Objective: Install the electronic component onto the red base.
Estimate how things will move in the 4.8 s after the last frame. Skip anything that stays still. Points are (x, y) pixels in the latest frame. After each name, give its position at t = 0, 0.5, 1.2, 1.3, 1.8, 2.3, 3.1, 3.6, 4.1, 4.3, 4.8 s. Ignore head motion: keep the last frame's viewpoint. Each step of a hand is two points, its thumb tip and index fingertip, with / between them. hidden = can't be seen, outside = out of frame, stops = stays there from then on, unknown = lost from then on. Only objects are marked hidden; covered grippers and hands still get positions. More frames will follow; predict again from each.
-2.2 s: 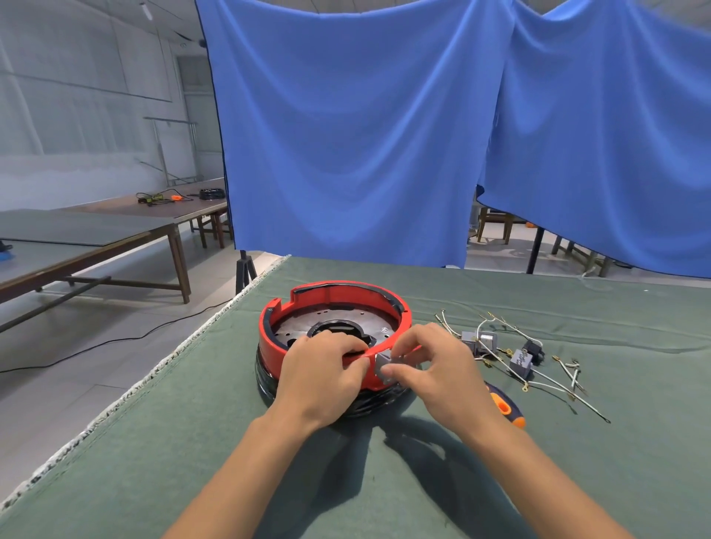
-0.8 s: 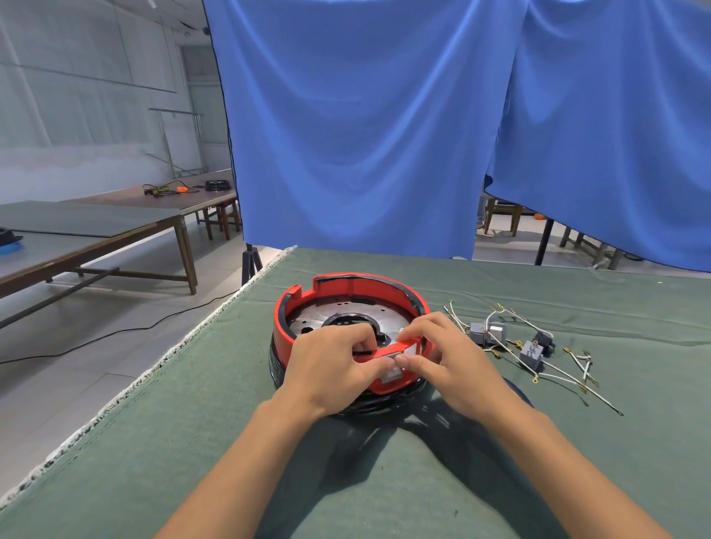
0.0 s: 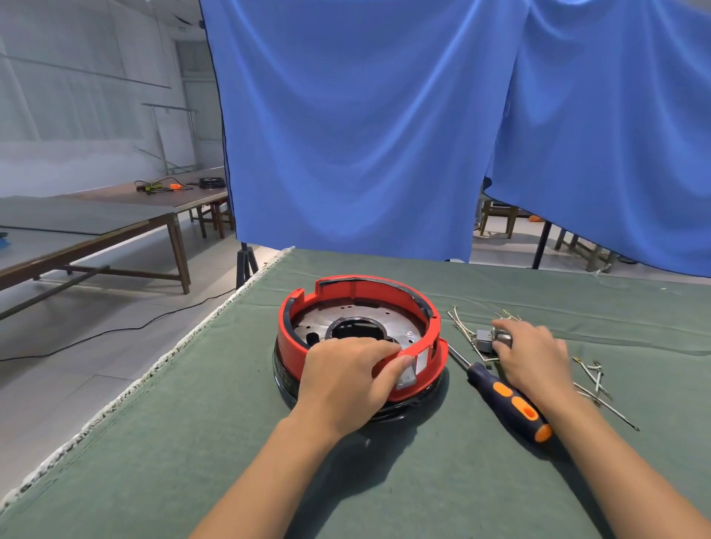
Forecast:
gray square switch: (405, 374) (407, 374) (407, 380) (407, 381) (410, 383) (406, 380) (409, 383) (398, 376) (389, 375) stops
gray square switch: (502, 338) (511, 333) (429, 350) (433, 352) (428, 336) (428, 364) (431, 371) (425, 375) (417, 373) stops
left hand: (411, 351)/(406, 352) (413, 352)/(407, 353) (408, 354)/(408, 355) (409, 352)/(408, 356) (416, 350)/(410, 345) (404, 351)/(404, 353) (414, 356)/(406, 355) (414, 361)/(401, 363) (414, 368)/(411, 340) (409, 367)/(409, 338) (413, 363)/(414, 343)
right hand: (498, 338)/(492, 321) (498, 330)/(507, 324) (434, 348)/(415, 338) (431, 357)/(417, 340) (427, 324)/(424, 327) (420, 360)/(427, 360) (426, 381)/(436, 373) (420, 374)/(414, 335) (412, 372)/(419, 347) (409, 372)/(408, 350) (413, 363)/(413, 347)

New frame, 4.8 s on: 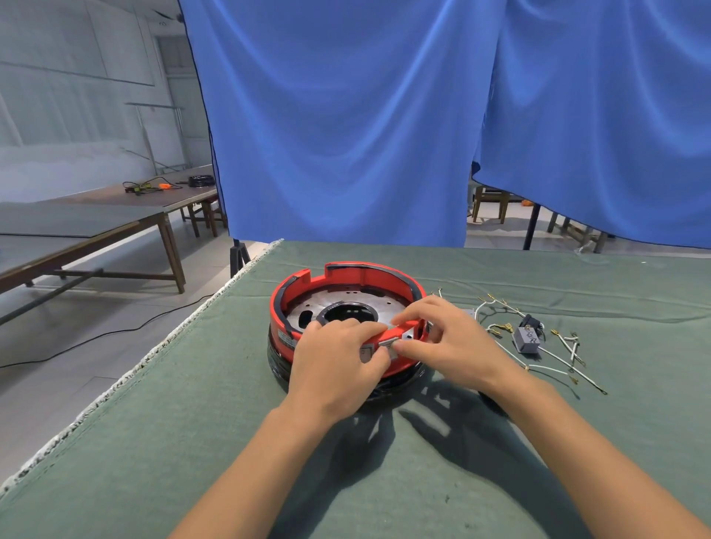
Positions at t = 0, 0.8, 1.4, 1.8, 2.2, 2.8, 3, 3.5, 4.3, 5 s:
round red and black base: (350, 330) (343, 317) (337, 321) (338, 321) (338, 322) (335, 322) (335, 323) (338, 324) (339, 325) (353, 325)
gray square switch: (388, 348) (390, 333) (376, 336) (375, 338) (376, 338) (375, 336) (376, 335) (375, 340) hidden hidden
gray square switch: hidden (470, 308) (429, 314) (423, 314) (421, 315) (408, 321) (408, 323) (400, 333) (389, 347) (391, 348)
left hand: (391, 339)/(393, 321) (390, 326)/(383, 327) (379, 325)/(377, 315) (374, 333)/(376, 314) (369, 340)/(369, 321) (369, 335)/(371, 317) (368, 347)/(374, 318) (378, 343)/(380, 323) (395, 331)/(371, 331) (391, 334)/(379, 329)
right hand: (393, 340)/(391, 324) (465, 315)/(468, 301) (421, 334)/(421, 314) (408, 329)/(413, 314) (403, 323)/(406, 309) (402, 322)/(407, 323) (397, 323)/(408, 324) (385, 343)/(411, 336) (391, 335)/(379, 311) (388, 335)/(390, 323)

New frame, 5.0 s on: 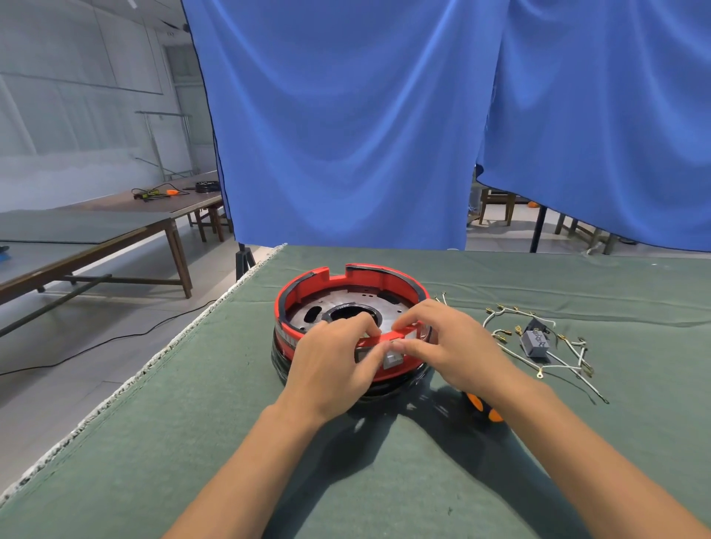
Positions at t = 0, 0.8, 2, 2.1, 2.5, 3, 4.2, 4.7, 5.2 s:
gray square switch: (392, 355) (408, 338) hidden hidden (403, 344) (397, 348) (398, 350) (398, 348) (393, 355)
gray square switch: (535, 342) (535, 342) (458, 304) (451, 309) (446, 318) (446, 341) (422, 347) stops
left hand: (391, 340)/(380, 335) (407, 333)/(393, 337) (414, 336)/(396, 342) (414, 338)/(396, 341) (415, 335)/(399, 335) (408, 342)/(398, 330) (409, 345)/(398, 336) (408, 348)/(397, 337) (410, 345)/(399, 343)
right hand: (389, 341)/(391, 329) (448, 315)/(440, 311) (462, 308)/(459, 288) (458, 309)/(443, 292) (454, 313)/(427, 305) (450, 341)/(437, 331) (421, 351)/(427, 345) (413, 347)/(416, 333) (412, 351)/(407, 307)

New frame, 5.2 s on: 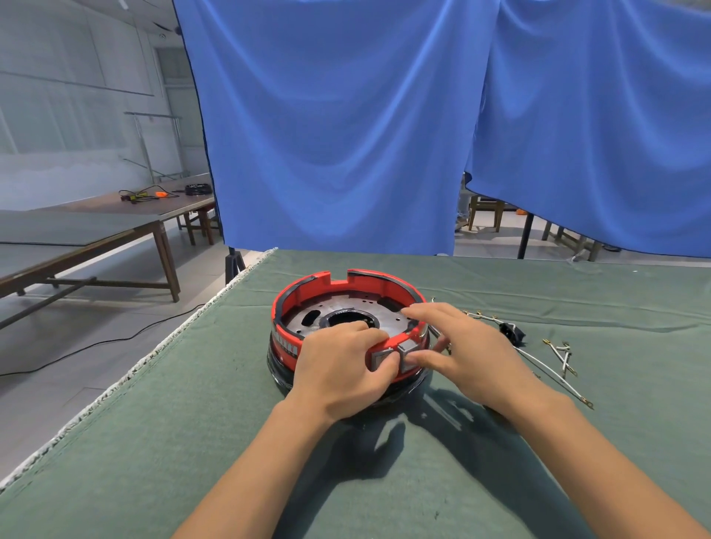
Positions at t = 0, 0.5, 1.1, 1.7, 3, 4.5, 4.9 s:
round red and black base: (349, 338) (356, 340) (358, 339) (361, 343) (357, 344) (363, 322) (361, 332)
gray square switch: (382, 359) (373, 363) (375, 362) (366, 370) (364, 376) (304, 332) (286, 330)
gray square switch: (408, 353) (401, 362) (400, 358) (395, 363) (388, 374) (325, 340) (300, 340)
black power socket: (512, 333) (512, 333) (512, 333) (512, 333) (512, 333) (507, 314) (490, 296)
left hand: (399, 350)/(388, 348) (383, 357)/(381, 331) (385, 354)/(386, 333) (354, 304)/(339, 339) (367, 361)/(354, 355) (410, 321)/(394, 341) (381, 318)/(361, 338)
right hand: (401, 355)/(396, 312) (398, 366)/(392, 342) (390, 354)/(400, 337) (362, 364)/(393, 352) (375, 371)/(388, 357) (511, 314)/(521, 303) (498, 297)/(493, 296)

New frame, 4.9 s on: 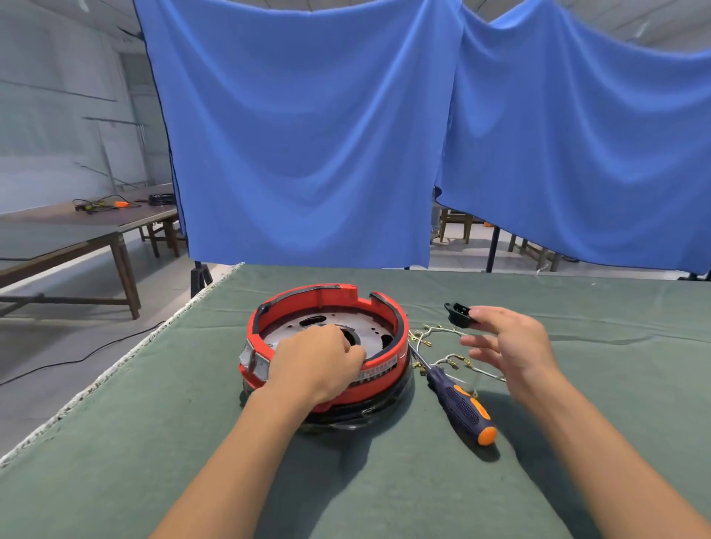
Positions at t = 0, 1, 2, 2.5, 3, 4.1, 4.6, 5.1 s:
round red and black base: (328, 356) (308, 377) (283, 372) (286, 371) (297, 371) (311, 371) (313, 376) (314, 382)
gray square switch: hidden (221, 369) (242, 319) (243, 319) (264, 315) (291, 312) (297, 322) (298, 322)
gray square switch: hidden (223, 383) (230, 326) (231, 325) (251, 321) (276, 316) (281, 327) (282, 327)
gray square switch: (246, 357) hidden (218, 334) (220, 333) (239, 330) (262, 323) (266, 332) (267, 332)
gray square switch: (261, 367) (236, 396) (211, 345) (213, 345) (229, 339) (249, 331) (252, 341) (253, 341)
black power socket: (460, 315) (425, 334) (385, 334) (384, 327) (392, 340) (415, 504) (423, 513) (414, 370)
left hand: (350, 339)/(328, 363) (408, 350)/(396, 349) (369, 308)/(376, 339) (376, 319)/(383, 330) (370, 344)/(337, 380) (379, 360)/(372, 365) (360, 377)/(367, 368) (380, 371)/(385, 361)
right hand: (468, 315)/(463, 314) (434, 344)/(415, 331) (369, 346)/(389, 325) (378, 344)/(394, 308) (382, 344)/(394, 337) (391, 426)/(402, 426) (389, 527)/(396, 492) (420, 355)/(396, 358)

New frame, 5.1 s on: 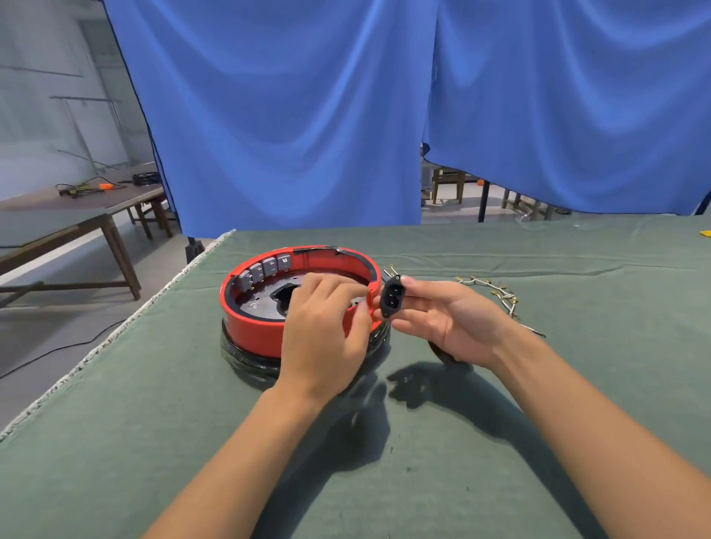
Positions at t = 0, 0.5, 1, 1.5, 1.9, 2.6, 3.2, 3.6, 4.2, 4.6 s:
round red and black base: (303, 313) (303, 313) (301, 309) (295, 300) (310, 306) stops
gray square switch: (284, 262) (283, 258) (295, 255) (295, 249) (325, 251) (321, 253) (323, 253) stops
gray square switch: (270, 267) (269, 263) (281, 258) (281, 251) (311, 251) stops
gray square switch: (257, 272) (256, 270) (266, 262) (267, 254) (297, 253) stops
gray square switch: (244, 280) (243, 277) (252, 269) (254, 259) (282, 256) stops
black power socket: (392, 297) (391, 293) (393, 272) (338, 272) (318, 297) (312, 305) (324, 301) (317, 304) (327, 316) (323, 319)
left hand: (361, 299)/(367, 293) (394, 312)/(384, 298) (321, 297)/(304, 322) (286, 287)/(288, 317) (287, 295)/(267, 320) (297, 280)/(276, 323) (308, 280)/(296, 311) (304, 283)/(290, 316) (317, 286)/(311, 312) (307, 287)/(304, 315)
right hand: (397, 283)/(376, 289) (394, 274)/(378, 288) (386, 256)/(380, 266) (338, 286)/(317, 268) (314, 307)/(299, 286) (310, 314)/(289, 297) (312, 320)/(324, 311) (324, 293)/(329, 311) (335, 299)/(331, 304) (325, 299)/(330, 318)

